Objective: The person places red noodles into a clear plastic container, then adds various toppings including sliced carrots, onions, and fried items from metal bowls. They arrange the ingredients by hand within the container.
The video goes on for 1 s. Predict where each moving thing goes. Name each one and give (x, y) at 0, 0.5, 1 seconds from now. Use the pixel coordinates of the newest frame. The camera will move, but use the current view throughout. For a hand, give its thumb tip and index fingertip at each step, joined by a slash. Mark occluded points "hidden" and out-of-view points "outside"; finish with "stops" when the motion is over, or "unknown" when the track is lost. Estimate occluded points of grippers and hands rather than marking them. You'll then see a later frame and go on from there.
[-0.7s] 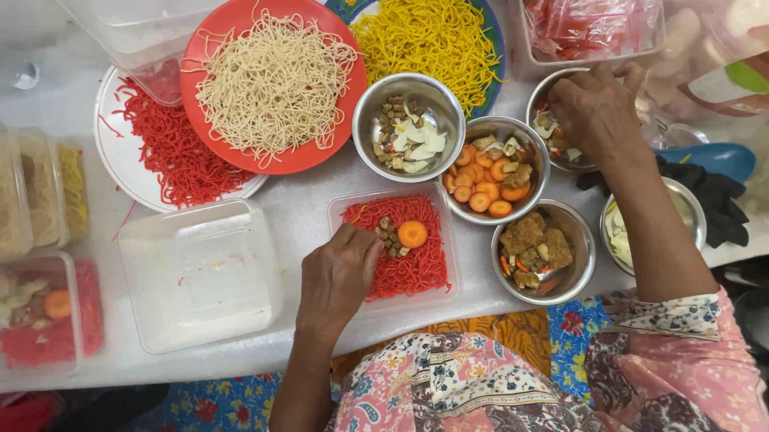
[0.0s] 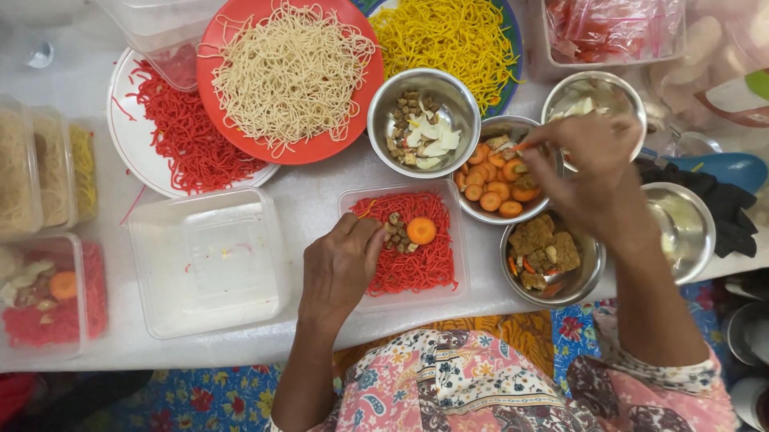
small orange-and-white topping piece: (515, 149) (450, 195) (392, 236)
right hand: (522, 158)/(531, 144) (397, 238)/(399, 237) (410, 231)/(415, 232)

